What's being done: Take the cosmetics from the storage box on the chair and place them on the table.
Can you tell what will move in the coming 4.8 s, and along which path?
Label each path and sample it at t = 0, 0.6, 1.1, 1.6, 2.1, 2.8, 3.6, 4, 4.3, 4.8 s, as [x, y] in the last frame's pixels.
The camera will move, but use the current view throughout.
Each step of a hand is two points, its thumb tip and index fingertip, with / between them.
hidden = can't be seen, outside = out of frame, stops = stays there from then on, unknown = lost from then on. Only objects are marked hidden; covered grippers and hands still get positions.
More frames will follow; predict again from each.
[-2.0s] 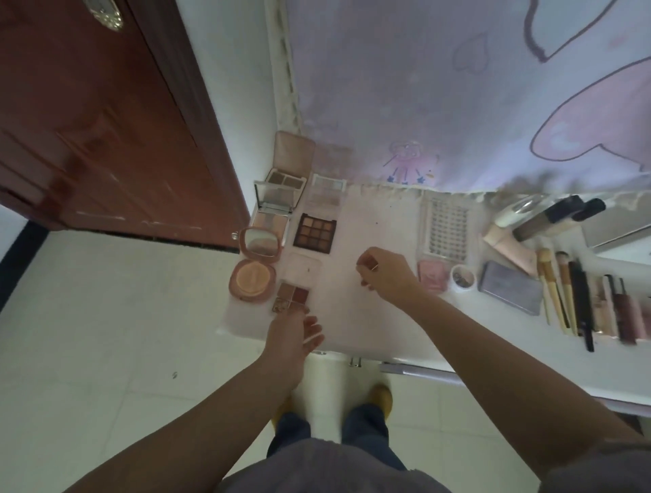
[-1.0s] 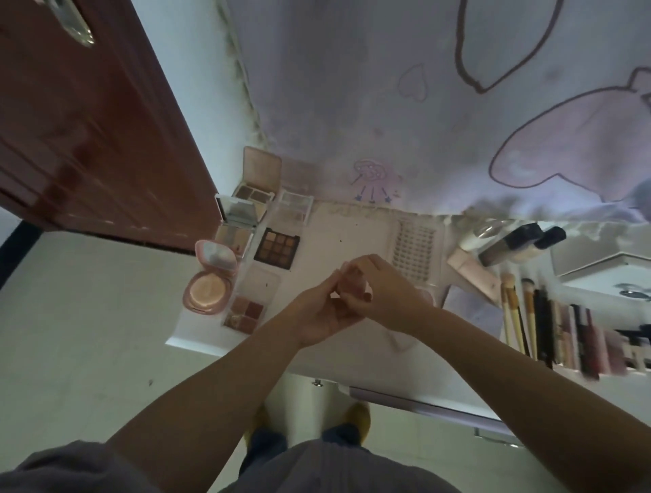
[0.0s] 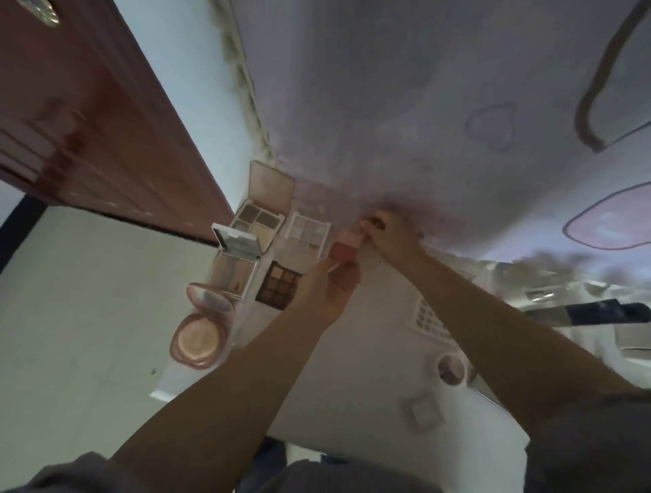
small white square compact: [422, 412] [422, 412] [407, 416] [327, 406] [299, 369] [310, 357] [318, 351] [324, 339] [324, 304] [317, 298]
left hand: [337, 263]/[344, 260] [371, 314]/[379, 311] [398, 407]/[413, 405] [329, 391]/[361, 408] [297, 351]/[332, 368] [309, 338]/[346, 344] [306, 325]/[345, 338] [318, 313]/[343, 339] [315, 313]/[321, 313] [322, 321]/[326, 321]
right hand: [363, 223]/[362, 227] [409, 277]/[403, 269] [406, 414]/[418, 401] [328, 416]/[334, 402] [304, 379]/[309, 362] [302, 374]/[311, 373] [314, 370]/[315, 319] [353, 308]/[344, 305] [347, 278]/[341, 272] [362, 277]/[359, 268]

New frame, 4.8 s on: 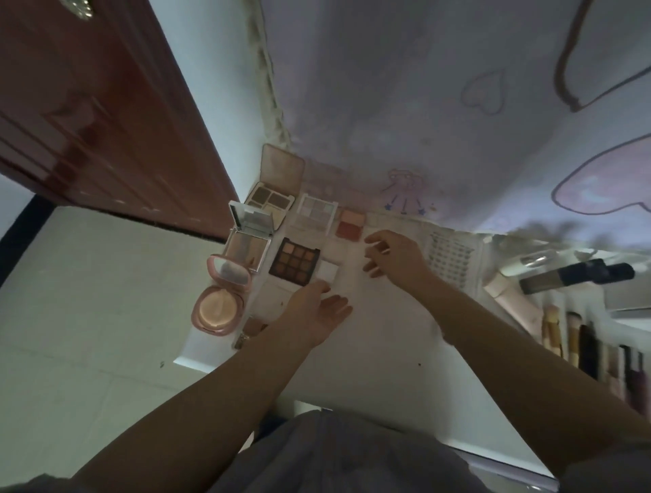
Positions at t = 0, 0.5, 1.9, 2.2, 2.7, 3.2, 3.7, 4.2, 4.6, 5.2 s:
round concealer pot: hidden [446, 334] [392, 303] [377, 276] [392, 227] [386, 229] [379, 232] stops
round clear lid with black lettering: hidden [446, 332] [400, 302] [431, 260] [407, 221] [404, 227] stops
false eyelash tray: [451, 259] [451, 259] [451, 259] [451, 259] [451, 259] [449, 268] [444, 277] [423, 371] [374, 375] [354, 350]
clear rectangular eyelash box lid: [451, 258] [451, 258] [451, 258] [451, 258] [451, 258] [447, 268] [440, 275] [414, 351] [274, 320] [278, 309]
left hand: [333, 289]/[337, 289] [426, 346]/[440, 343] [409, 318]/[397, 299] [391, 282]/[385, 263] [390, 249]/[380, 222] [409, 254]/[400, 232] [448, 294]/[410, 254] [418, 379]/[413, 341] [288, 353]/[297, 339] [259, 332]/[260, 314]
right hand: [369, 249]/[366, 242] [435, 339]/[446, 321] [392, 302]/[391, 293] [417, 267]/[419, 255] [403, 231]/[411, 204] [453, 246]/[450, 229] [466, 287]/[460, 274] [410, 362]/[411, 324] [408, 374]/[391, 358] [389, 356]/[384, 346]

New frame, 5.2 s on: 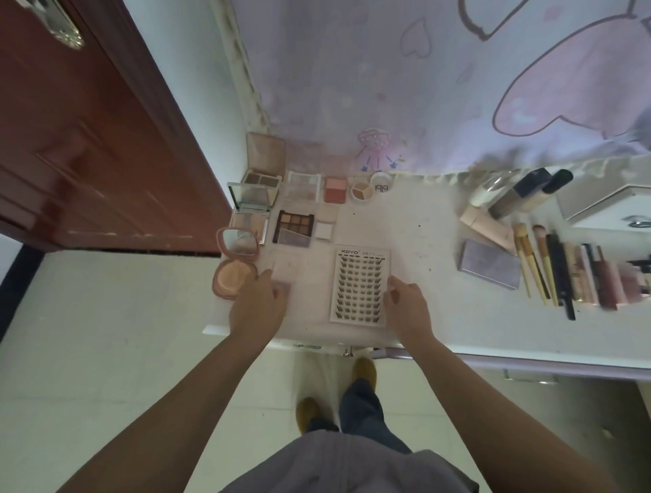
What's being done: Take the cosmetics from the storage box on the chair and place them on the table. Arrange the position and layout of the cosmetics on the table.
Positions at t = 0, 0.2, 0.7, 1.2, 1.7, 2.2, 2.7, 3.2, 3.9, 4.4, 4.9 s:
false eyelash tray: [360, 287] [360, 286] [368, 289] [373, 282] stops
silver rectangular powder compact: [490, 264] [490, 264] [490, 264] [479, 259] [473, 254] [456, 235] [416, 215] [381, 220] [378, 217] [386, 215] [386, 215]
peach cosmetic tube: [488, 228] [488, 228] [488, 228] [488, 228] [488, 228] [488, 228] [488, 228] [488, 228] [488, 228] [463, 226] [465, 224]
left hand: [275, 285]/[272, 274] [274, 288]/[271, 288] [356, 272]/[356, 255] [464, 259]/[462, 257] [456, 229]/[484, 233] [441, 222]/[436, 209] [400, 208]/[405, 198] [368, 231]/[375, 224] [358, 225]/[359, 222] [459, 235]/[470, 227] [465, 240]/[452, 204]
right hand: [391, 288]/[385, 284] [390, 289]/[391, 276] [456, 276]/[450, 267] [480, 265]/[480, 258] [485, 270]/[470, 257] [447, 228]/[444, 231] [414, 208]/[405, 206] [401, 197]/[392, 200] [396, 193]/[387, 185] [471, 235]/[474, 218] [463, 202]/[464, 214]

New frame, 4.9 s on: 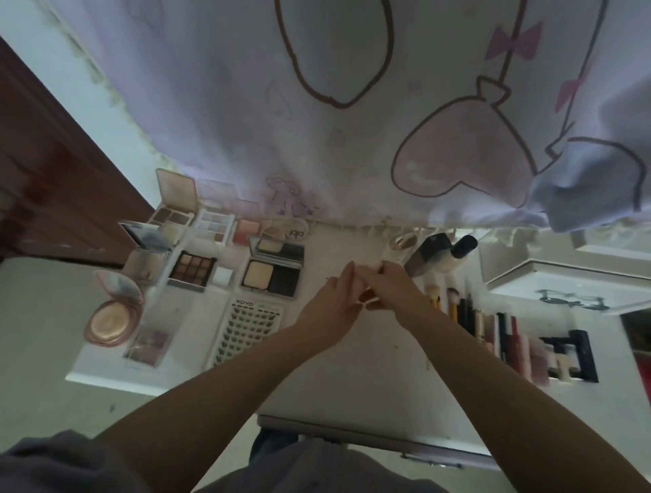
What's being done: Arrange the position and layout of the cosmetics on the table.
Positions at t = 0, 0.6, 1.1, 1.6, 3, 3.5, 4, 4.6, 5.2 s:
peach cosmetic tube: [360, 285] [320, 279] [315, 244] [323, 254] hidden hidden hidden hidden hidden
white cosmetic bottle: [398, 249] [398, 249] [398, 249] [398, 249] [362, 239] [351, 259] [348, 251] [345, 284] [345, 244]
shiny silver bottle cap: [405, 241] [405, 241] [405, 241] [405, 241] [380, 236] [370, 252] [378, 250] [386, 274] [383, 281]
left hand: [357, 302]/[351, 262] [331, 279]/[330, 285] [317, 233]/[314, 233] [323, 238]/[319, 233] [366, 249]/[360, 223] [357, 268]/[351, 247] [361, 254]/[357, 241] [365, 267]/[366, 281] [356, 250]/[353, 241]
right hand: [354, 263]/[356, 275] [344, 242]/[335, 261] [362, 258]/[366, 243] [354, 250]/[356, 240] [369, 213]/[376, 245] [364, 235]/[367, 251] [375, 230]/[373, 242] [374, 256]/[373, 275] [388, 276]/[392, 268]

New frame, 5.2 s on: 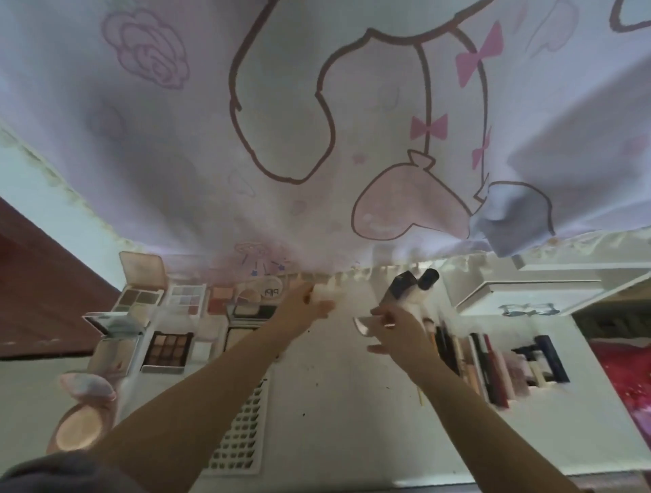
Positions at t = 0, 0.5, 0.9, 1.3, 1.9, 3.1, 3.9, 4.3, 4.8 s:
white cosmetic bottle: [321, 296] [333, 285] stops
shiny silver bottle cap: [363, 325] [354, 308] [348, 296] stops
dark glass foundation bottle: [391, 299] [391, 299] [391, 299] [392, 299] [390, 321] [373, 276] [387, 278] stops
black square bottle cap: [403, 284] [403, 284] [403, 284] [403, 283] [416, 315] [390, 302] [381, 302] stops
beige foundation bottle: [415, 294] [415, 294] [415, 294] [415, 294] [415, 294] [415, 294] [420, 291] [456, 292] [466, 330]
black cap with applicator wand: [428, 278] [428, 278] [428, 278] [428, 278] [428, 278] [428, 278] [429, 275] [478, 269] [508, 305]
left hand: [333, 301]/[328, 291] [338, 289]/[328, 283] [335, 296]/[319, 275] [402, 307]/[397, 295] [415, 333]/[409, 321] [379, 286]/[375, 283] [414, 303]/[419, 278] [478, 304]/[467, 292] [489, 343]/[475, 348]
right hand: [367, 321]/[369, 312] [350, 313]/[351, 314] [351, 306]/[350, 305] [412, 298]/[393, 271] [402, 332]/[411, 322] [392, 306]/[395, 298] [419, 273]/[430, 272] [460, 252]/[482, 271] [490, 288]/[491, 302]

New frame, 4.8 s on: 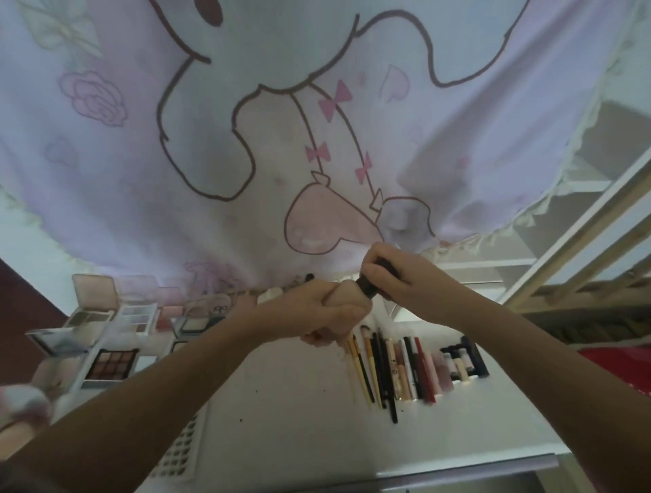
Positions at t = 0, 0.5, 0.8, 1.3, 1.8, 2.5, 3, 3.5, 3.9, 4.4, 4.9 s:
beige foundation bottle: [346, 302] [335, 289] [331, 296] [327, 302] [324, 295] [330, 299] [325, 301] [315, 296] [346, 300] stops
black cap with applicator wand: [374, 278] [369, 275] [364, 282] [360, 288] [378, 265] [396, 258] [395, 259] [416, 271] [383, 323] [367, 303] [365, 303]
left hand: [364, 311]/[358, 318] [355, 308]/[344, 293] [352, 314]/[340, 301] [349, 320]/[336, 305] [346, 311]/[336, 296] [350, 316]/[338, 299] [344, 316]/[335, 298] [326, 304]/[327, 293] [354, 307]/[349, 301] [356, 297]/[347, 296] [350, 304]/[338, 282]
right hand: [362, 267]/[366, 279] [360, 262]/[368, 279] [357, 267]/[363, 281] [350, 273]/[355, 288] [371, 261]/[368, 267] [388, 248]/[392, 266] [389, 246]/[391, 265] [413, 268]/[406, 271] [376, 328]/[376, 319] [366, 304]/[366, 303] [371, 316]/[375, 300]

